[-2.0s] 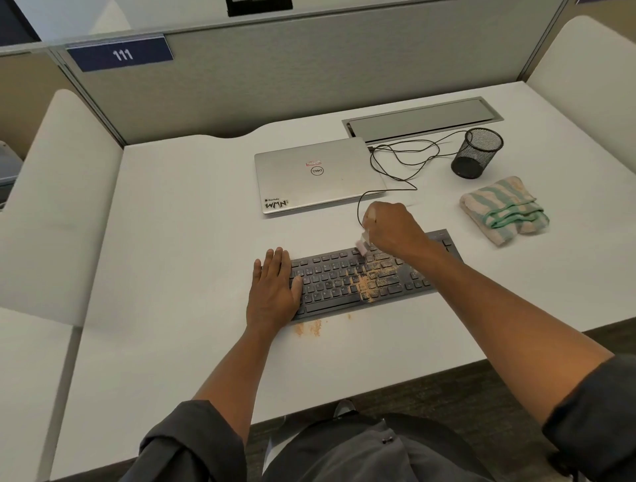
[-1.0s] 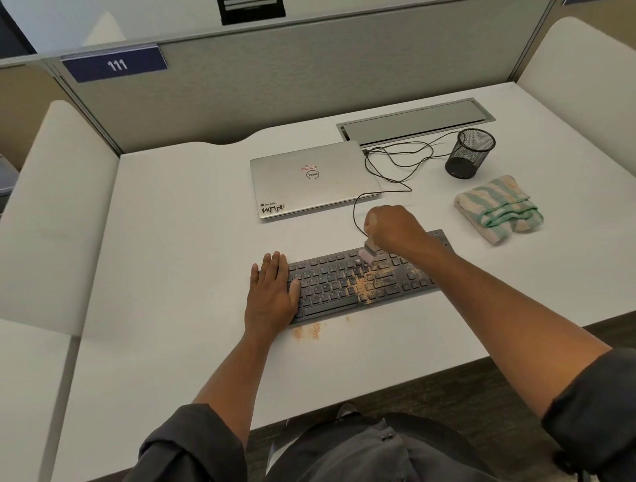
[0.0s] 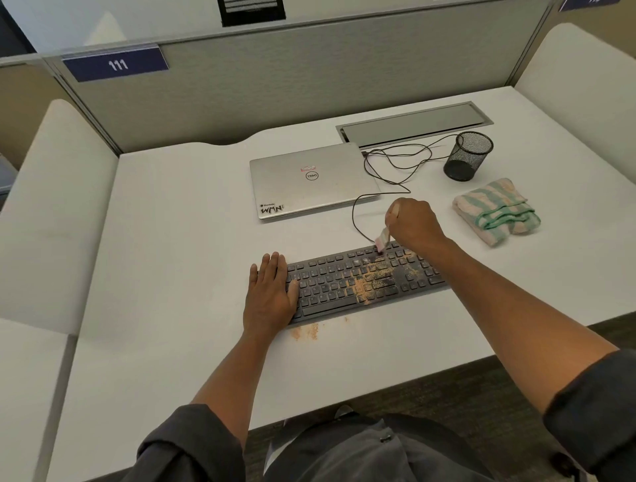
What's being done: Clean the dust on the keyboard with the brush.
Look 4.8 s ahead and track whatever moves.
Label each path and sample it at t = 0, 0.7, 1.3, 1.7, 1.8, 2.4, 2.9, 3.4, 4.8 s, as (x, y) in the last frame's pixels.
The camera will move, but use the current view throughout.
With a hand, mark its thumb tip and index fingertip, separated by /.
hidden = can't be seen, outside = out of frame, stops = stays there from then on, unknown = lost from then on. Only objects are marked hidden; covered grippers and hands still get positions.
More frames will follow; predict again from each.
small wooden-handled brush: (385, 236) (386, 251) (368, 250) (358, 254) (357, 259) (347, 269) (344, 268) (343, 281) (329, 273)
right hand: (393, 216)/(391, 221) (394, 227)/(392, 232) (376, 231)/(374, 240) (361, 237)/(362, 245) (357, 241)/(359, 248) (347, 248)/(349, 256) (344, 248)/(345, 255) (342, 259)/(347, 268) (331, 250)/(333, 262)

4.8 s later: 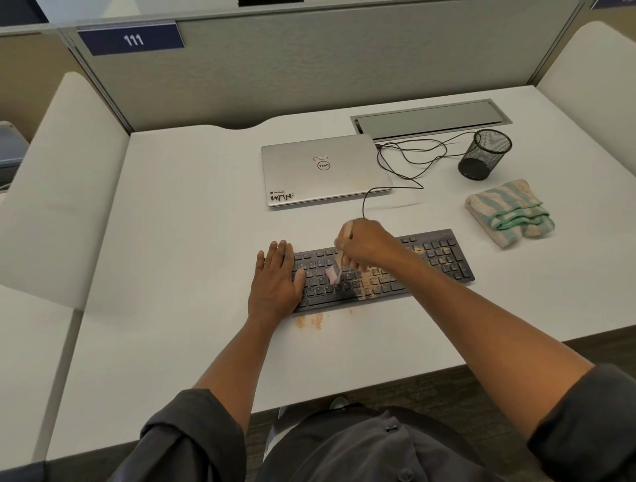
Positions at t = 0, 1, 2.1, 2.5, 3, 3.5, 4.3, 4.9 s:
small wooden-handled brush: (337, 264) (328, 263) (351, 260) (372, 258) (364, 261) (366, 264) (365, 268) (376, 270)
right hand: (340, 241)/(342, 254) (329, 244)/(327, 249) (354, 247)/(358, 251) (370, 250)/(374, 254) (365, 260)/(369, 265) (364, 267)/(365, 270) (369, 272)/(363, 270) (375, 265)/(374, 270)

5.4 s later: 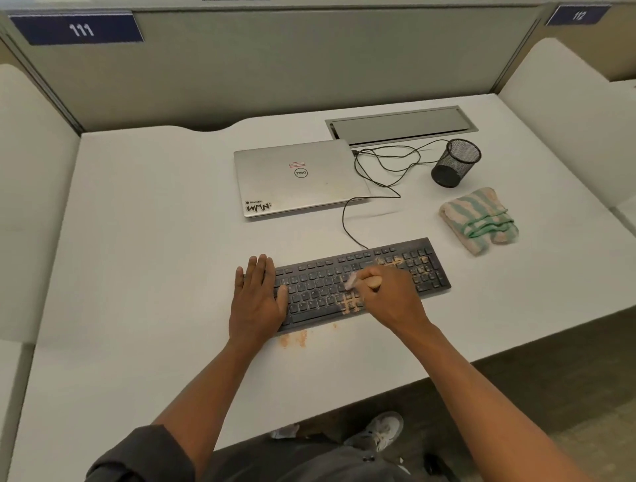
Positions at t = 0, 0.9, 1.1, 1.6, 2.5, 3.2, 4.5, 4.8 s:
small wooden-handled brush: (359, 282) (356, 296) (349, 291) (352, 302) (333, 292) (330, 294) (327, 285) (327, 287)
right hand: (361, 281)/(352, 285) (362, 280)/(360, 287) (357, 284)/(358, 291) (358, 291)/(359, 300) (341, 293)/(335, 292) (338, 290)/(332, 291) (336, 275)/(333, 280) (335, 269)/(335, 278)

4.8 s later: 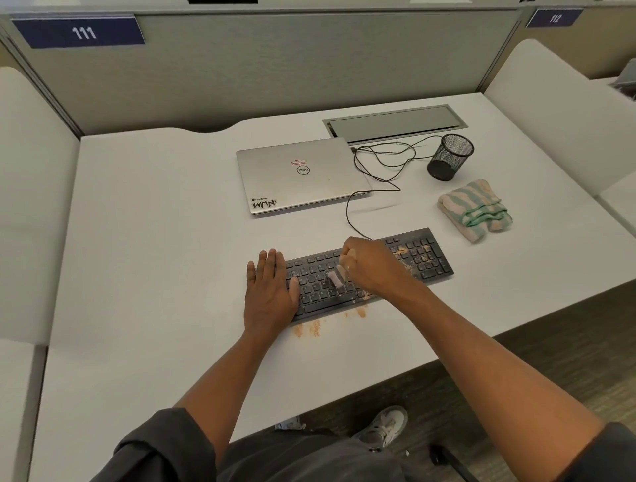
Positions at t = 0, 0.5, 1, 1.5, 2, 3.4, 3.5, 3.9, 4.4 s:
small wooden-handled brush: (340, 274) (325, 285) (343, 286) (365, 294) (376, 287) (335, 278) (335, 278) (363, 272) (367, 243)
right hand: (348, 256)/(347, 265) (337, 275)/(332, 281) (353, 277)/(347, 280) (380, 282)/(372, 288) (388, 270)/(382, 273) (338, 262)/(336, 269) (338, 263)/(338, 270) (367, 260)/(368, 265) (372, 242)/(369, 239)

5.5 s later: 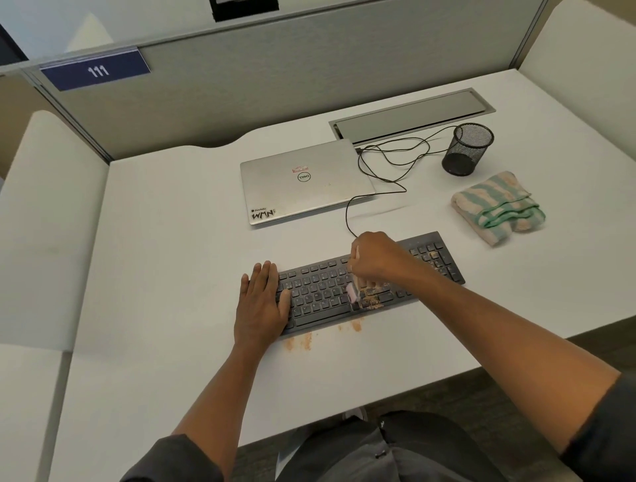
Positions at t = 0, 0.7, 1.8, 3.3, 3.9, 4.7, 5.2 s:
small wooden-handled brush: (354, 285) (354, 288) (360, 272) (372, 283) (354, 265) (370, 263) (370, 271)
right hand: (355, 260)/(356, 266) (356, 268)/(356, 271) (364, 256)/(365, 259) (373, 259)/(377, 269) (359, 253)/(355, 255) (374, 253)/(368, 257) (379, 264)/(374, 270)

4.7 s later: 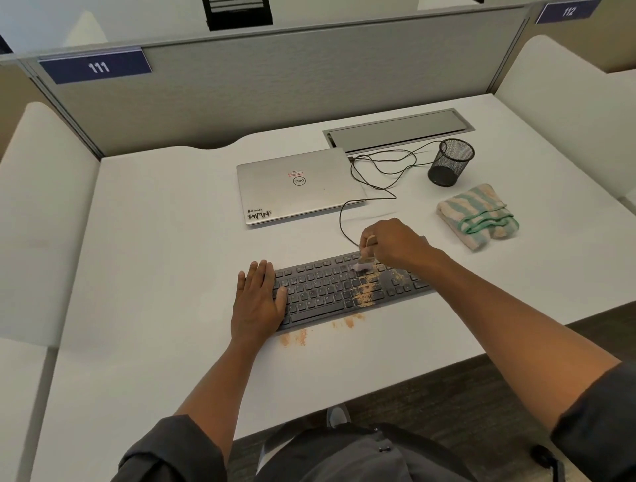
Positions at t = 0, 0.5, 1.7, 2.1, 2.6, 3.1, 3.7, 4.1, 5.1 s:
small wooden-handled brush: (365, 261) (365, 268) (354, 267) (355, 275) (340, 284) (354, 279) (368, 271) (367, 282) (356, 278)
right hand: (369, 252)/(364, 255) (373, 262)/(369, 268) (358, 245)/(359, 251) (358, 253)/(358, 258) (345, 275)/(340, 279) (366, 273)/(361, 275) (371, 262)/(371, 263) (371, 257)/(374, 265) (360, 261)/(360, 269)

